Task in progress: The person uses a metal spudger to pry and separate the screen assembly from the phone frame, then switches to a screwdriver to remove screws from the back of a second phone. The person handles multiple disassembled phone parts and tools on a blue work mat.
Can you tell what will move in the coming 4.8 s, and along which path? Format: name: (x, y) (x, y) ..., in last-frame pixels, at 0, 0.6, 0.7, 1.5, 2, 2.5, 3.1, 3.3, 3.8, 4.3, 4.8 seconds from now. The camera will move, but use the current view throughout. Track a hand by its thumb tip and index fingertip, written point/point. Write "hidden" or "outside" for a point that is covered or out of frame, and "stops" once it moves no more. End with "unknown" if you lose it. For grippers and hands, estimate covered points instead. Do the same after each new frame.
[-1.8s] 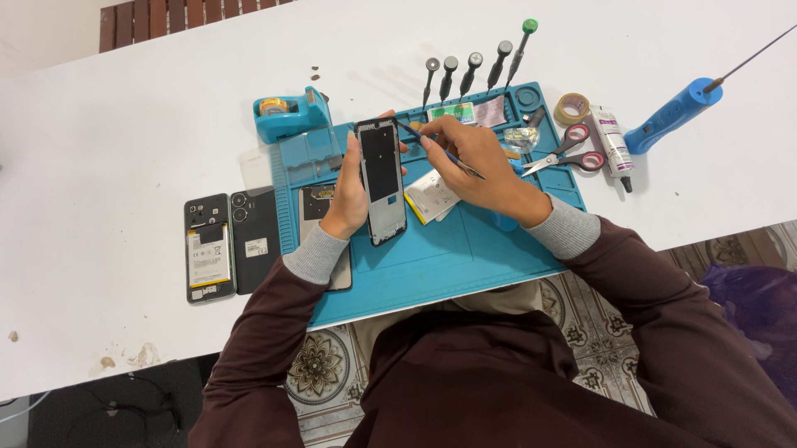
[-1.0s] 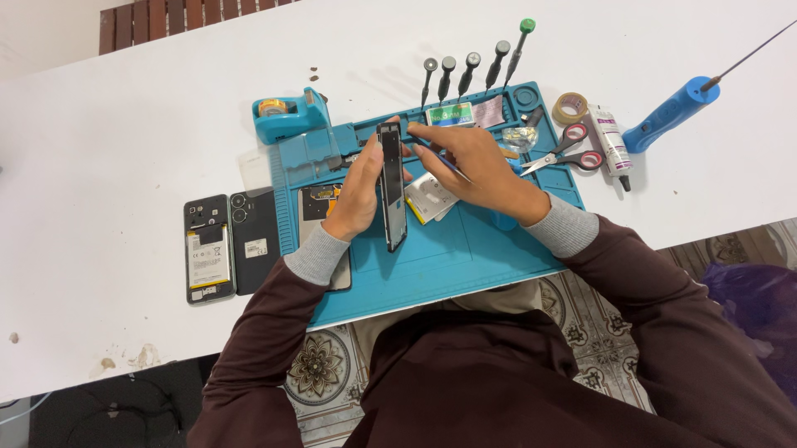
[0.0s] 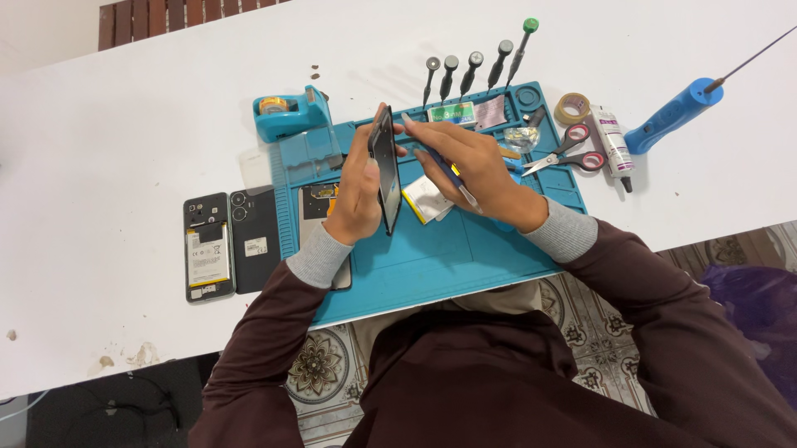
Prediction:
black and silver phone frame: (386, 171) (385, 171) (385, 170) (387, 170) (381, 167) (376, 163) (379, 166) (379, 166) (371, 164) (365, 161) (362, 161)
blue metal spudger: (442, 167) (443, 168) (443, 168) (444, 167) (439, 168) (438, 166) (438, 166) (437, 166) (430, 173) (425, 184) (427, 191)
left hand: (369, 163)/(387, 110) (369, 165)/(389, 112) (367, 165)/(387, 111) (374, 163)/(387, 111) (362, 155)/(378, 116) (356, 144)/(380, 126) (360, 150)/(384, 122) (359, 149)/(385, 124) (346, 140)/(377, 129) (333, 137)/(363, 127) (332, 132)/(362, 128)
right hand: (420, 154)/(408, 118) (420, 161)/(402, 122) (419, 161)/(401, 123) (419, 158)/(402, 123) (415, 161)/(396, 131) (416, 159)/(398, 131) (414, 161)/(396, 133) (413, 161)/(394, 132) (411, 176)/(393, 153) (410, 187)/(391, 172) (410, 197)/(391, 185)

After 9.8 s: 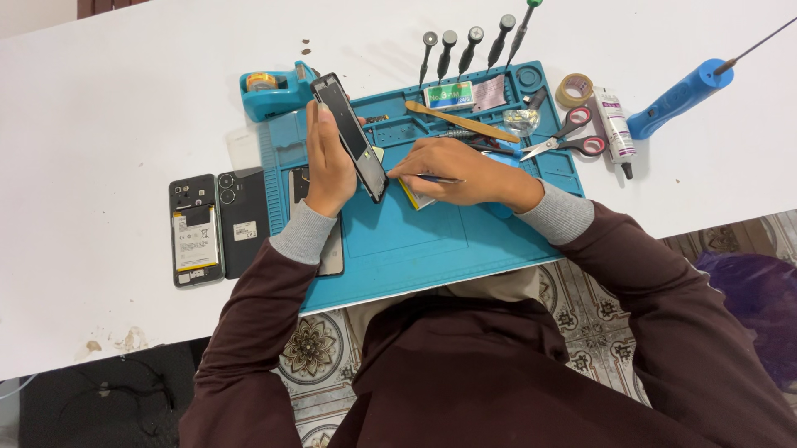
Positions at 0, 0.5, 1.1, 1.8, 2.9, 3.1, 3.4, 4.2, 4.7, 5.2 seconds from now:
black and silver phone frame: (350, 137) (350, 136) (349, 138) (351, 138) (379, 167) (379, 168) (379, 167) (374, 166) stops
blue metal spudger: (425, 177) (423, 176) (422, 177) (436, 149) (424, 127) (424, 128) (423, 129) (404, 159) (399, 183) (384, 234)
left hand: (323, 110)/(351, 108) (321, 110)/(350, 105) (320, 112)/(350, 103) (325, 115)/(357, 112) (346, 118)/(403, 127) (345, 119)/(403, 127) (350, 119)/(406, 132) (342, 119)/(385, 124) (338, 113)/(394, 117) (346, 113)/(398, 114)
right hand: (408, 185)/(391, 176) (408, 186)/(393, 177) (409, 188)/(394, 180) (410, 148)/(400, 166) (425, 129)/(397, 104) (423, 129)/(397, 102) (423, 128)/(396, 101) (407, 170)/(376, 151) (396, 197)/(368, 170) (393, 253)/(356, 233)

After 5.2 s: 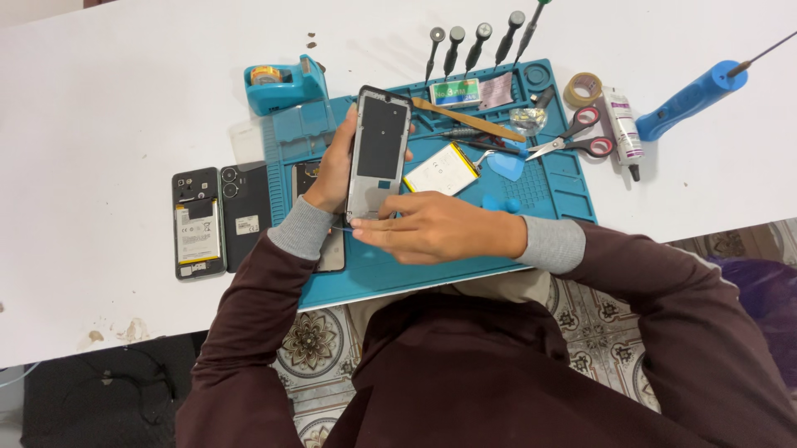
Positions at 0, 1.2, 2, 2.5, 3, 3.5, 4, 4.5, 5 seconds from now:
black and silver phone frame: (377, 158) (366, 138) (380, 151) (380, 150) (376, 150) (370, 148) (380, 151) stops
blue metal spudger: (386, 231) (420, 138) (413, 135) (413, 135) (408, 147) (402, 168) (404, 168) (406, 163) (408, 160)
left hand: (350, 108)/(403, 110) (329, 99)/(374, 89) (353, 121)/(380, 95) (356, 121)/(382, 94) (350, 118)/(377, 90) (338, 112)/(368, 86) (345, 118)/(379, 91) stops
right hand: (395, 251)/(358, 230) (414, 143)/(409, 126) (409, 147)/(391, 111) (411, 146)/(392, 111) (407, 158)/(384, 129) (401, 176)/(371, 153) (401, 178)/(368, 151) (401, 164)/(371, 141) (399, 166)/(371, 139)

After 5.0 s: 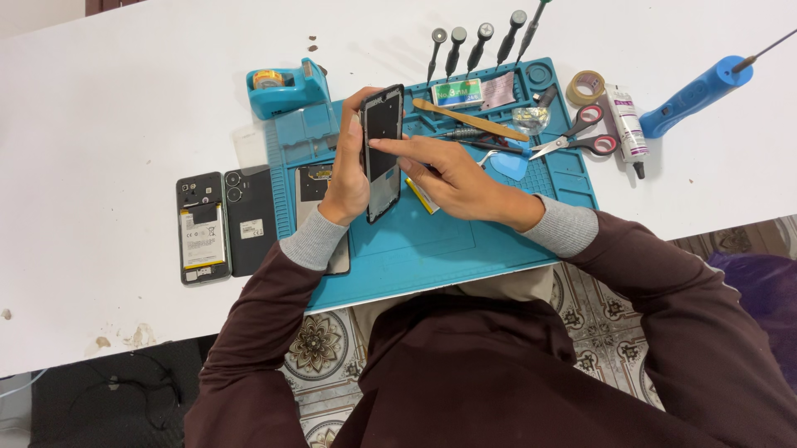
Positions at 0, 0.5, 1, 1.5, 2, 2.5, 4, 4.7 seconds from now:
black and silver phone frame: (382, 153) (378, 152) (383, 156) (383, 156) (384, 156) (395, 163) stops
blue metal spudger: (411, 162) (409, 172) (409, 167) (410, 166) (411, 168) (426, 137) (422, 154) (420, 156)
left hand: (351, 121)/(381, 92) (338, 107)/(396, 101) (344, 113)/(403, 110) (345, 117)/(396, 105) (343, 117)/(392, 104) (361, 121)/(401, 103) (362, 126)/(398, 104) (363, 128)/(398, 105)
right hand: (403, 168)/(374, 141) (401, 181)/(373, 155) (397, 176)/(372, 150) (398, 175)/(376, 148) (399, 175)/(378, 147) (413, 140)/(402, 110) (412, 154)/(390, 125) (409, 159)/(386, 132)

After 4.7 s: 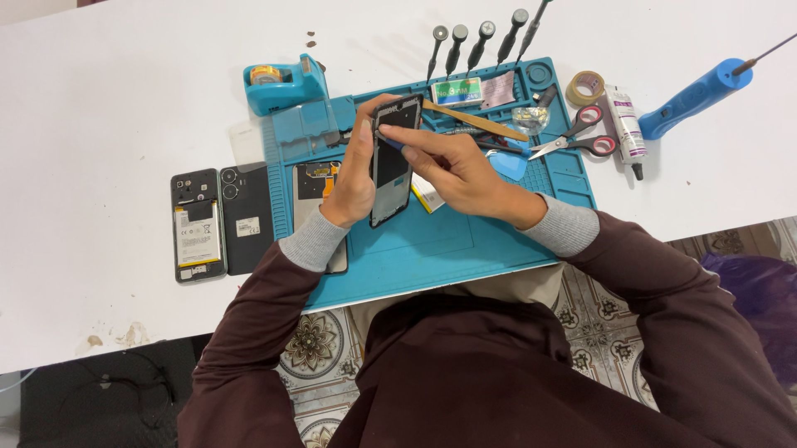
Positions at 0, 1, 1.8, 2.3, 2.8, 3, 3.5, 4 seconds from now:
black and silver phone frame: (394, 159) (377, 151) (379, 149) (381, 150) (377, 149) (373, 146) (360, 148) (386, 172)
blue metal spudger: (420, 154) (414, 191) (417, 193) (417, 209) (430, 173) (463, 112) (460, 96) (435, 135)
wooden brush: (473, 121) (473, 121) (473, 121) (473, 121) (473, 121) (461, 117) (442, 91) (403, 139)
left hand: (362, 126)/(397, 103) (340, 113)/(378, 90) (342, 109)/(377, 85) (343, 110)/(378, 87) (336, 107)/(380, 89) (334, 106)/(379, 95) (309, 95)/(370, 93) (355, 126)/(386, 115)
right hand: (409, 158)/(386, 131) (410, 196)/(365, 181) (405, 200)/(371, 189) (411, 215)/(371, 214) (417, 185)/(408, 176) (444, 120)/(464, 116) (446, 109)/(453, 100) (414, 145)/(427, 144)

